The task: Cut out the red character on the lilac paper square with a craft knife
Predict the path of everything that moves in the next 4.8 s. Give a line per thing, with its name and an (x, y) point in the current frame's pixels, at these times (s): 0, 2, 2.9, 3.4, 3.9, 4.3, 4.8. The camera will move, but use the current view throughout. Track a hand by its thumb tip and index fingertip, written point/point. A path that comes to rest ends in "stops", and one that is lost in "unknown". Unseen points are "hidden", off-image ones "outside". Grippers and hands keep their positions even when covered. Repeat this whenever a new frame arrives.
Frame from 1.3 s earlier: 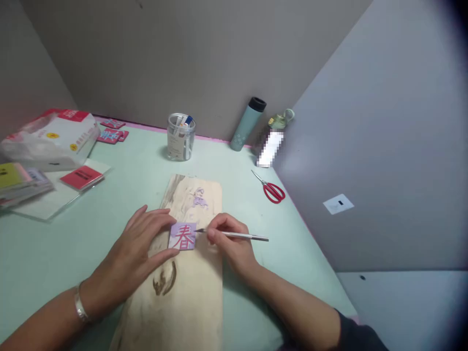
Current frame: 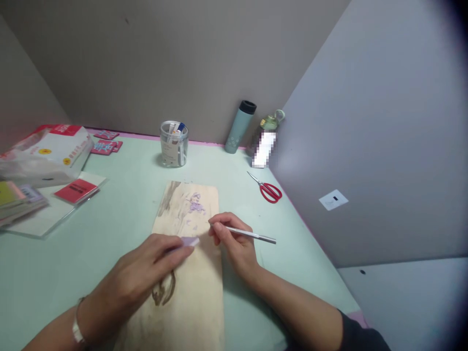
lilac paper square with red character: (187, 242) (179, 229) (184, 241) (182, 243) stops
silver craft knife: (243, 233) (217, 235) (223, 229) (223, 240) (217, 251) (218, 241) (213, 249)
right hand: (214, 223)/(210, 226) (181, 234)/(190, 217) (205, 212)/(202, 203) (190, 235)/(194, 236) (188, 244)/(191, 247) (190, 240)/(190, 245) (187, 247)/(190, 254)

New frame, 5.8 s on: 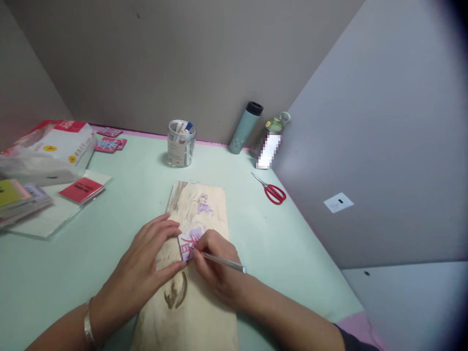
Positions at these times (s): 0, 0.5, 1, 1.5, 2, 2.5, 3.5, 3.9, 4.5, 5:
lilac paper square with red character: (190, 245) (190, 245) (190, 245) (190, 245) (190, 245) (187, 246) (182, 250) stops
silver craft knife: (219, 259) (220, 257) (219, 257) (219, 256) (220, 254) stops
left hand: (182, 256)/(180, 236) (182, 257)/(180, 235) (182, 257)/(180, 235) (182, 257)/(180, 235) (182, 256)/(180, 235) (184, 258)/(172, 246) (180, 259)/(171, 255) stops

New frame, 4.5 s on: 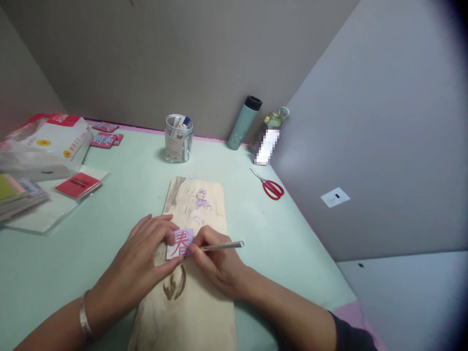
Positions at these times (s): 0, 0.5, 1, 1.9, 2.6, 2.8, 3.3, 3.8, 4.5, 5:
silver craft knife: (216, 247) (217, 245) (218, 245) (221, 242) (220, 244) (218, 246) (214, 266) (211, 284) (212, 284) (219, 255)
right hand: (191, 247)/(200, 256) (192, 246)/(200, 255) (192, 247)/(200, 255) (197, 243)/(203, 251) (195, 244)/(201, 253) (195, 245)/(199, 255) (191, 258)/(196, 267) (187, 266)/(192, 276) (187, 268)/(194, 281) (196, 251)/(198, 260)

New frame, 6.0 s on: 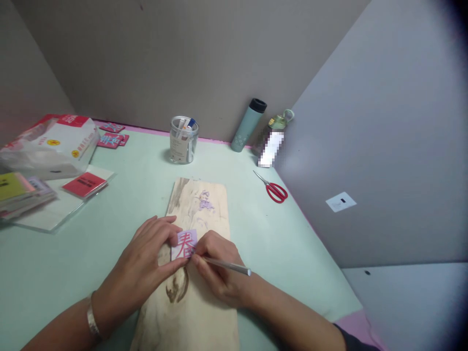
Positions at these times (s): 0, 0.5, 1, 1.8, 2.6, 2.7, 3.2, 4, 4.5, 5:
lilac paper square with red character: (184, 245) (184, 245) (184, 246) (186, 245) (190, 249) (191, 251) (191, 251) (189, 251) stops
silver craft knife: (222, 264) (220, 273) (220, 278) (219, 281) (205, 260) stops
left hand: (184, 253)/(175, 248) (184, 254)/(174, 248) (183, 256)/(174, 250) (181, 254)/(189, 254) (188, 253)/(187, 258) (188, 252)/(186, 259) (182, 248)/(191, 251) (177, 251)/(180, 257) (169, 249)/(168, 255) (180, 255)/(184, 249)
right hand: (198, 258)/(199, 268) (195, 264)/(202, 273) (194, 268)/(202, 278) (194, 269)/(199, 280) (180, 271)/(184, 237) (181, 268)/(184, 238) stops

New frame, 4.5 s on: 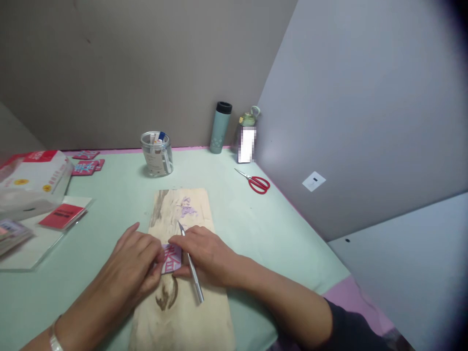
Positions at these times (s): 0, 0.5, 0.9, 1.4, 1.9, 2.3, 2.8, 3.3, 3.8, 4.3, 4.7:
left hand: (154, 260)/(154, 267) (163, 264)/(167, 257) (168, 260)/(168, 264) (168, 257)/(172, 263) (163, 260)/(167, 267) (169, 260)/(174, 266) (166, 259)/(166, 267) (171, 261)/(171, 267) (166, 263)/(164, 268) (165, 263)/(161, 267) (165, 259)/(162, 261)

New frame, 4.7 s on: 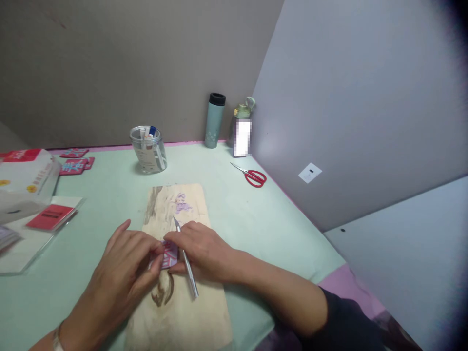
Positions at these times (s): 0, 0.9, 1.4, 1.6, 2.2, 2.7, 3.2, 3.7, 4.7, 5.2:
left hand: (159, 256)/(156, 259) (158, 257)/(165, 254) (156, 252)/(168, 253) (161, 254)/(170, 258) (162, 257)/(166, 260) (163, 259)/(162, 261) (164, 255)/(169, 253) (162, 250)/(171, 250) (160, 257)/(164, 257) (152, 254)/(151, 253)
right hand: (163, 272)/(165, 242) (167, 264)/(164, 235) (167, 260)/(163, 240) (167, 261)/(163, 238) (166, 264)/(163, 234) (164, 266)/(162, 237) (167, 265)/(163, 235) (167, 265)/(163, 236) (165, 267)/(162, 233) (168, 262)/(167, 231)

